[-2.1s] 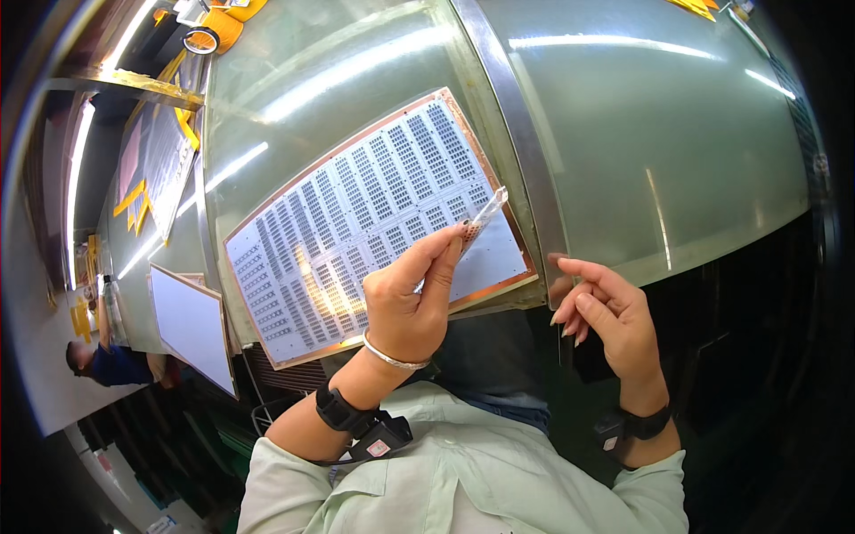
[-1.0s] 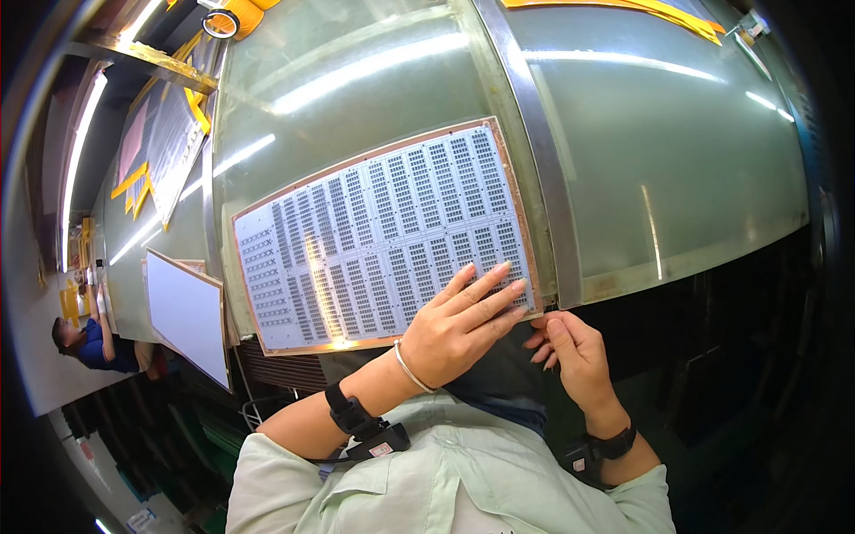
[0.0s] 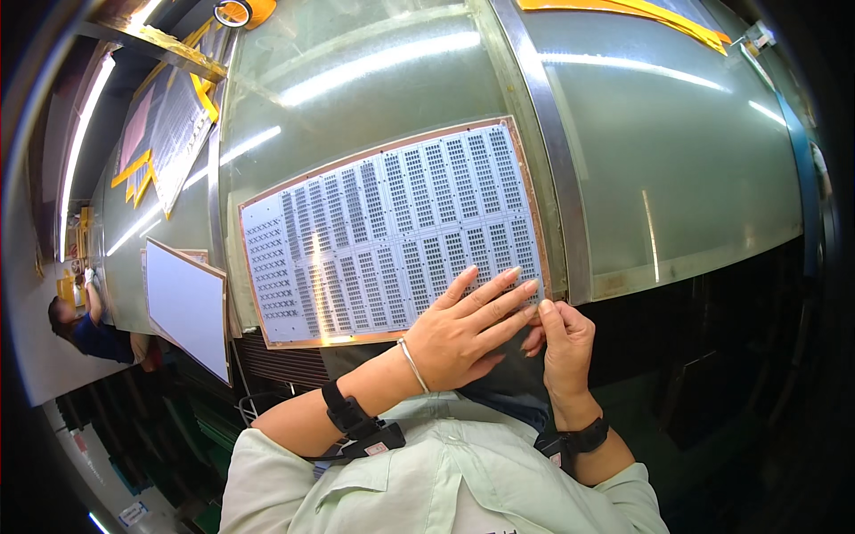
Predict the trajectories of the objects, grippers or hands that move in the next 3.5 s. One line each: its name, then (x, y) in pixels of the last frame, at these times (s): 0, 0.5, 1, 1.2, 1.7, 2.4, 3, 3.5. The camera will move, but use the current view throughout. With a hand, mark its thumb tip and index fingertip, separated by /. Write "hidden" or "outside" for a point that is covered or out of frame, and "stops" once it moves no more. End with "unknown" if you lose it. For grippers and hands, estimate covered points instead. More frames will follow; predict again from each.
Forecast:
transparent film with black printed pattern: (391, 240) (392, 247) (419, 239) (428, 236) (457, 200) (426, 249) stops
left hand: (497, 357)/(537, 307) (336, 294)/(308, 254) (361, 227)/(314, 187) (411, 236)/(362, 184) (445, 192)/(390, 142) (359, 226)/(333, 185) (366, 240)/(341, 203) (367, 255)/(322, 206)
right hand: (550, 301)/(531, 319) (559, 296)/(543, 318) (598, 281)/(584, 300) (611, 278)/(596, 297) (643, 228)/(648, 245) (499, 209)/(456, 156) (388, 213)/(343, 185) (432, 288)/(392, 238)

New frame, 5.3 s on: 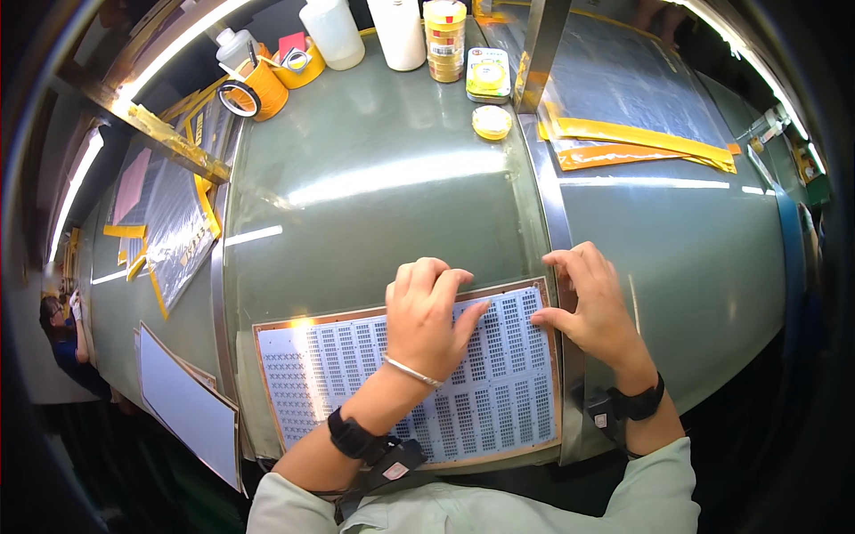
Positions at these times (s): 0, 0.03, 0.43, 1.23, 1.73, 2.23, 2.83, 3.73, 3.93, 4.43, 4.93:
transparent film with black printed pattern: (410, 384) (410, 384) (411, 384) (411, 392) (411, 391) (411, 391) (376, 392) (344, 475) (327, 502) outside (358, 462)
left hand: (482, 305)/(468, 281) (488, 303)/(474, 282) (508, 288)/(490, 282) (505, 297)/(497, 298) (510, 305)/(497, 304) (515, 318)/(498, 312) (370, 237)/(366, 250) (361, 423)/(286, 368) (368, 428)/(298, 371) (350, 426)/(269, 371) (245, 400)/(252, 397)
right hand: (539, 318)/(555, 266) (538, 317)/(554, 267) (537, 295)/(546, 279) (537, 305)/(547, 295) (539, 322)/(554, 312) (537, 350)/(554, 322) (553, 414)/(558, 392) (555, 394)/(538, 374) (562, 442)/(537, 429) outside (595, 520)/(582, 508)

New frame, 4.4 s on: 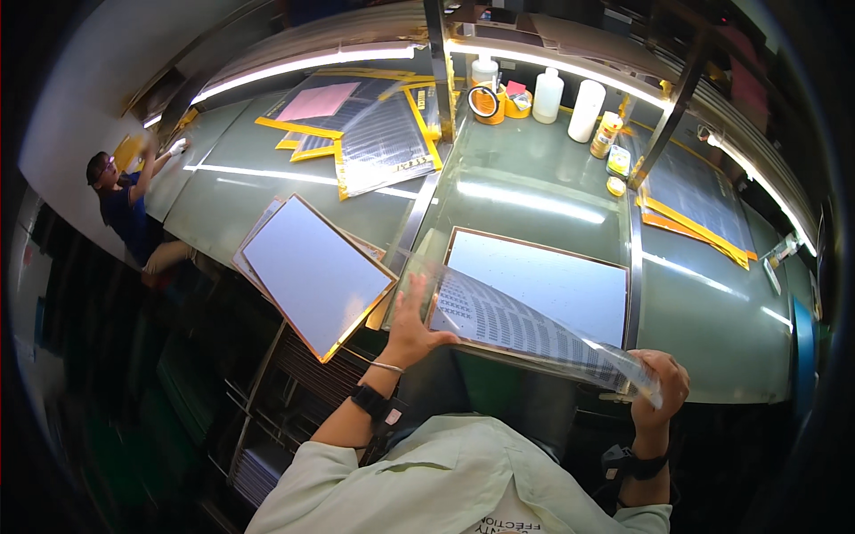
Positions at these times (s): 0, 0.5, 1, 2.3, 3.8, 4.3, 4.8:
transparent film with black printed pattern: (528, 327) (535, 304) (414, 238) (290, 234) (353, 261) (290, 256) (201, 350)
pale blue copper-edged panel: (534, 296) (534, 296) (531, 279) (509, 290) (539, 321) (533, 314) (517, 333)
left hand: (462, 340)/(423, 271) (410, 272)/(414, 275) (269, 253)/(279, 250) (188, 289)/(198, 285) (199, 271)/(209, 268) (162, 302)/(171, 295) (146, 453)/(150, 443)
right hand: (639, 361)/(649, 355) (672, 351)/(663, 344) (612, 280)/(623, 255) (565, 381)/(558, 400) (581, 386)/(573, 400) (604, 374)/(600, 393) (622, 348)/(624, 349)

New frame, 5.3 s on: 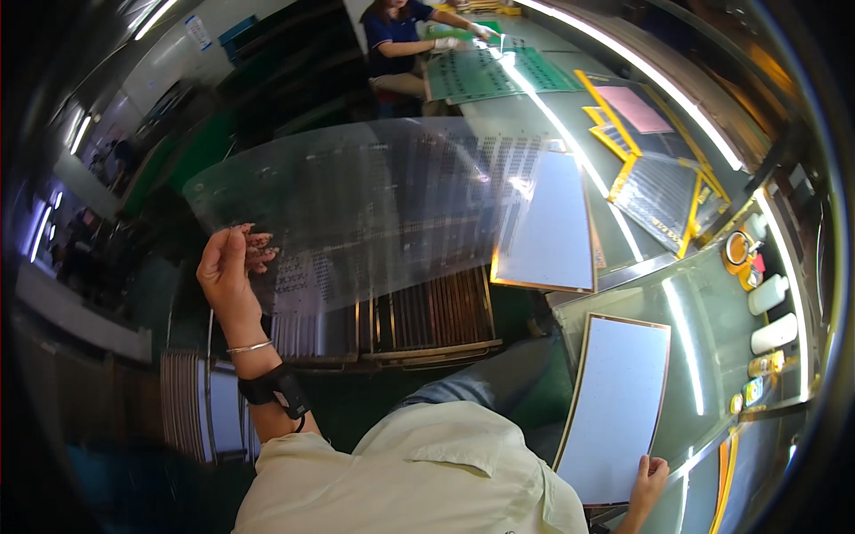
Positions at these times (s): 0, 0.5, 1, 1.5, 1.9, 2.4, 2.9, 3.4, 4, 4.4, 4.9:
transparent film with black printed pattern: (387, 207) (553, 347) (542, 353) (583, 375) (612, 391) (572, 358) (426, 243) (436, 304) (493, 347) (501, 353) (644, 352)
pale blue copper-edged panel: (615, 410) (608, 414) (602, 409) (652, 487) outside (659, 533) stops
pale blue copper-edged panel: hidden hidden hidden hidden hidden hidden hidden (313, 289) (337, 308) (327, 306) (348, 215)
left hand: (238, 229)/(251, 225) (446, 267)/(453, 275) (483, 301)/(484, 306) (511, 293)/(512, 300) (573, 317)/(569, 329) (528, 287)/(537, 286) (315, 232)/(322, 225) (373, 291)/(381, 289) (340, 318)/(333, 322) (322, 316)/(322, 318) (307, 239)/(299, 253)
right hand: (649, 456)/(655, 459) (645, 465)/(644, 472) (640, 467)/(635, 473) outside outside (590, 485)/(586, 479) (535, 303)/(508, 298) (540, 336)/(533, 331) (553, 357)/(558, 351) (567, 364)/(572, 356) (686, 424)/(697, 404)

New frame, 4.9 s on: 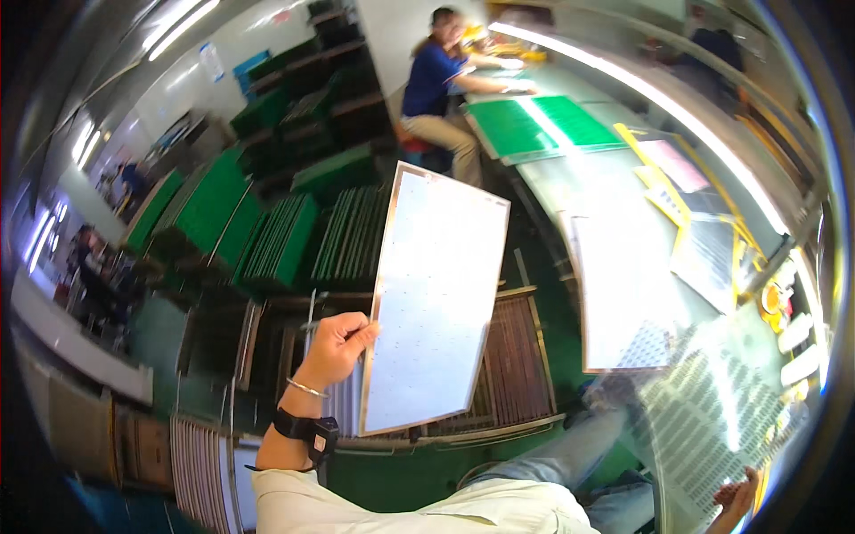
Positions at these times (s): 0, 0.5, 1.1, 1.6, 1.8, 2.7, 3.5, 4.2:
transparent film with black printed pattern: (715, 414) hidden (678, 482) (638, 477) (637, 481) (666, 464) (668, 467) (672, 459)
pale blue copper-edged panel: (434, 300) (694, 426) (676, 464) stops
left hand: (380, 329)/(368, 343) (655, 421)/(648, 434) (641, 492)/(627, 500) (606, 415)/(598, 420) (611, 417)/(606, 422) (638, 401)/(639, 397) (635, 406)/(634, 401) (627, 405)/(654, 388)

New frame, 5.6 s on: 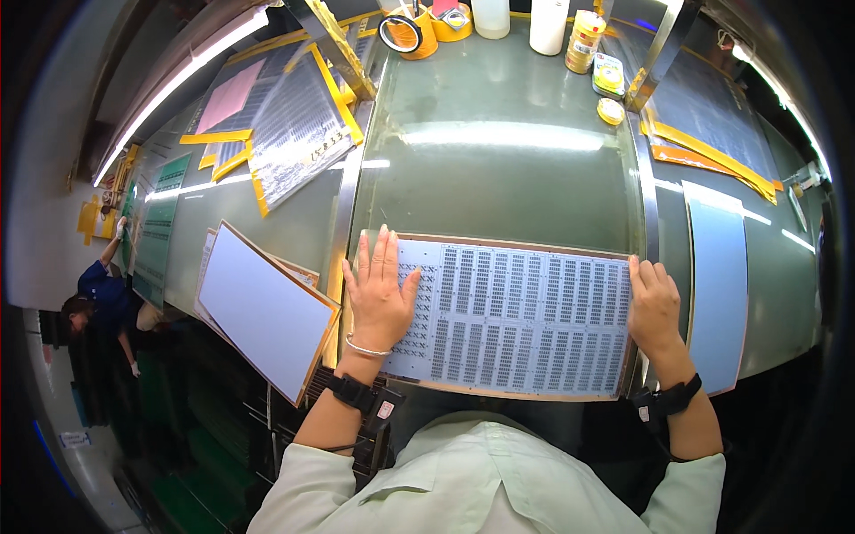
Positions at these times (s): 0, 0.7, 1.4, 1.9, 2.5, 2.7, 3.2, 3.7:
transparent film with black printed pattern: (505, 320) (504, 321) (505, 324) (505, 324) (503, 318) (506, 313) (505, 307) (509, 303)
right hand: (640, 285)/(638, 255) (638, 290)/(637, 260) (607, 364)/(628, 321) (606, 399)/(627, 384) (608, 400)/(592, 406) (607, 394)/(590, 402) (610, 390)/(593, 400) (638, 402)/(644, 392)

